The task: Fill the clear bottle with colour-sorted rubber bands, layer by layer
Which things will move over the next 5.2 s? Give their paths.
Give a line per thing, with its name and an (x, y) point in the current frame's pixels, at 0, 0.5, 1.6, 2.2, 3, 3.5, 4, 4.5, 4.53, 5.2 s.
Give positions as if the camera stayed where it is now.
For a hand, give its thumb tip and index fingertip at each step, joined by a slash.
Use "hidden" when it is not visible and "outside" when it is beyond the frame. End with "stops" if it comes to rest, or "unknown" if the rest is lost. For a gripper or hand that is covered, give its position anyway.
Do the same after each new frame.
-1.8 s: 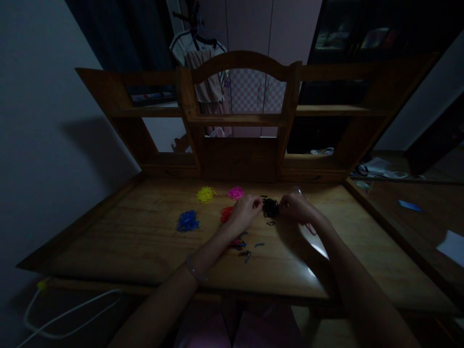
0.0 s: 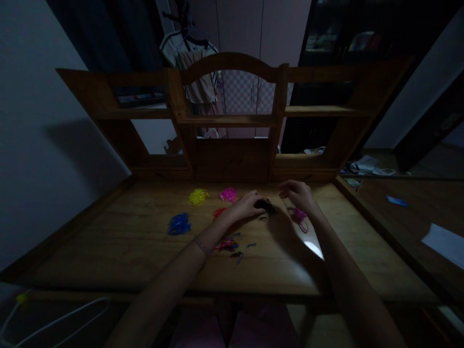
blue rubber band: hidden hidden hidden hidden hidden hidden (242, 233) (235, 229) (235, 229) (179, 218)
left hand: (265, 212)/(269, 202) (262, 199)/(266, 198) (222, 252)/(224, 247) (209, 256)/(211, 251) (236, 232)/(238, 231) (237, 224)/(239, 220) (246, 235)/(248, 233) (231, 228)/(237, 225) (229, 228)/(233, 224) (176, 219)/(183, 213)
right hand: (289, 194)/(279, 189) (293, 189)/(285, 186) (241, 256)/(239, 251) (247, 260)/(241, 254) (260, 241)/(253, 239) (259, 249)/(253, 248) (251, 236)/(248, 234) (246, 219)/(242, 217) (247, 217)/(243, 215) (250, 217)/(249, 221)

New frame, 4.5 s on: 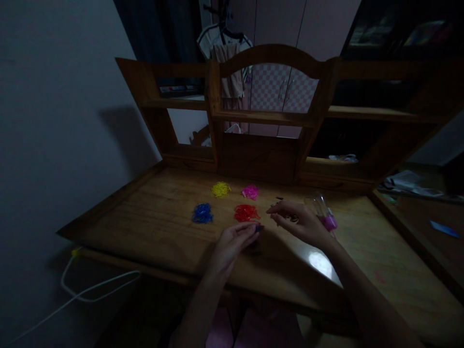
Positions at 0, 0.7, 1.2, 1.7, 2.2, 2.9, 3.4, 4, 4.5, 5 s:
blue rubber band: (259, 228) (203, 207) hidden hidden hidden hidden hidden hidden hidden hidden
pink rubber band: hidden (229, 246) (229, 246) (234, 244) (245, 193) hidden hidden hidden hidden hidden
pink rubber band: hidden hidden hidden hidden hidden hidden (243, 242) (240, 238) (248, 194) hidden
pink rubber band: hidden hidden hidden hidden hidden hidden hidden hidden (263, 213) (261, 204)
left hand: (254, 226)/(257, 223) (200, 208)/(206, 203) (217, 236)/(217, 230) (233, 245)/(231, 248) (240, 197)/(240, 196) (239, 226)/(240, 225) (241, 243)/(242, 244) (237, 237)/(237, 238) (246, 196)/(251, 195) (236, 206)/(240, 205)

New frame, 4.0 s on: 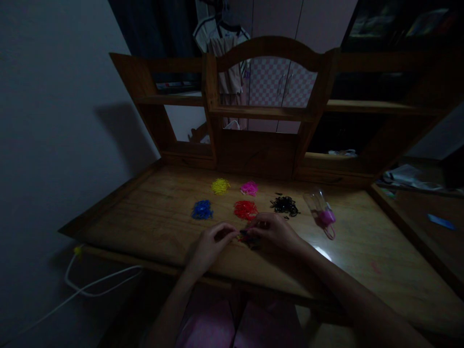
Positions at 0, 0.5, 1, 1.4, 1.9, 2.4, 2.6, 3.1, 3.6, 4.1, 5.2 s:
pink rubber band: (240, 233) (248, 190) hidden hidden hidden hidden hidden hidden hidden hidden hidden
pink rubber band: hidden (262, 208) (260, 199) (257, 185) hidden hidden hidden hidden hidden hidden hidden
blue rubber band: hidden hidden hidden hidden hidden hidden hidden hidden (255, 240) (253, 240) (250, 228)
left hand: (237, 232)/(237, 233) (245, 192)/(250, 191) (236, 202)/(240, 200) (225, 236)/(230, 234) (236, 238)/(238, 233) (236, 237)/(234, 239) (233, 234)/(233, 234) (231, 233)/(234, 232) (231, 232)/(234, 234) (231, 232)/(234, 234) (247, 229)/(248, 229)
right hand: (251, 230)/(250, 231) (266, 211)/(261, 211) (265, 200)/(261, 200) (258, 184)/(258, 185) (251, 234)/(247, 229) (247, 238)/(250, 229) (251, 235)/(250, 230) (252, 234)/(252, 234) (261, 241)/(262, 239) (260, 244)/(255, 242) (255, 234)/(254, 229)

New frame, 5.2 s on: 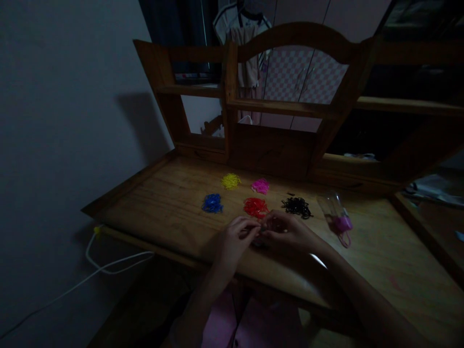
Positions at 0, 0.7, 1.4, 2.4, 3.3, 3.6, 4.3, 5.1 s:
blue rubber band: (261, 226) (208, 204) hidden hidden hidden hidden hidden hidden
red rubber band: (262, 225) (264, 214) hidden hidden hidden hidden hidden hidden
blue rubber band: hidden hidden hidden (260, 232) (262, 222) (219, 199) hidden hidden
left hand: (258, 227)/(259, 227) (209, 207)/(210, 200) (247, 241)/(251, 234) (255, 235)/(258, 234) (260, 225)/(262, 221) (221, 203)/(221, 200) (235, 217)/(237, 215) (253, 227)/(256, 225)
right hand: (266, 234)/(265, 228) (272, 221)/(271, 220) (265, 242)/(261, 240) (266, 237)/(267, 235) (266, 228)/(263, 227) (271, 223)/(264, 221) (259, 237)/(254, 235) (264, 226)/(262, 225)

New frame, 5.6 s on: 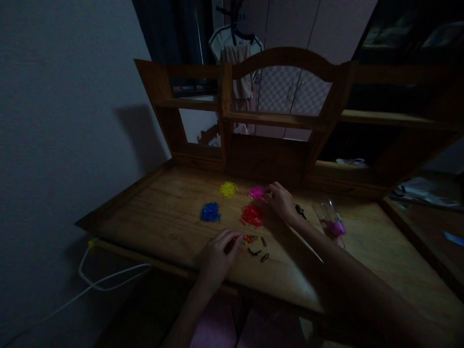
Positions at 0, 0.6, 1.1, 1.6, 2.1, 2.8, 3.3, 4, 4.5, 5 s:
red rubber band: (248, 239) (246, 238) (247, 237) (246, 234) (250, 231) (249, 223) (249, 213) hidden hidden hidden
black rubber band: (254, 252) (254, 252) hidden hidden hidden hidden hidden hidden hidden (246, 234)
left hand: (241, 239)/(243, 240) (243, 240)/(248, 236) (245, 240)/(245, 242) (242, 235)/(244, 234) (247, 234)/(248, 234) (248, 224)/(248, 223) (245, 218)/(251, 213) (249, 250)/(253, 247) (248, 243)/(249, 245) (241, 235)/(248, 233)
right hand: (266, 195)/(266, 194) (261, 234)/(257, 234) (256, 245)/(250, 242) (256, 241)/(250, 239) (258, 237)/(255, 237) (264, 236)/(260, 233) (270, 232)/(263, 231) (260, 240)/(255, 240) (258, 256)/(255, 249) (263, 254)/(254, 249)

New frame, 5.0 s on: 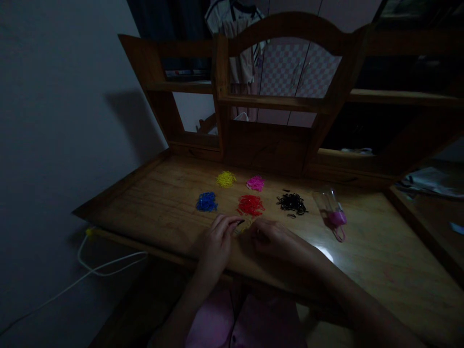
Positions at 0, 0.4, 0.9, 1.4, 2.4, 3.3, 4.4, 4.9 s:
black rubber band: (241, 222) (253, 223) (296, 197) hidden hidden hidden hidden hidden
black rubber band: (260, 246) (260, 246) (260, 246) (261, 245) (279, 213) hidden hidden hidden
black rubber band: hidden hidden (260, 230) (261, 225) (298, 198) hidden hidden hidden
black rubber band: hidden hidden (252, 225) (252, 225) hidden (254, 222) (296, 196) (299, 196)
left hand: (236, 224)/(243, 222) (249, 227)/(247, 225) (249, 233)/(250, 231) (257, 246)/(257, 248) (276, 218)/(281, 216) (251, 229)/(252, 225) (244, 220)/(244, 217) (240, 219)/(243, 217)
right hand: (259, 242)/(250, 238) (256, 229)/(250, 222) (301, 197)/(298, 196) (277, 219)/(275, 219) (300, 196)/(300, 198) (264, 229)/(257, 227) (300, 196)/(297, 197) (303, 193)/(302, 196)

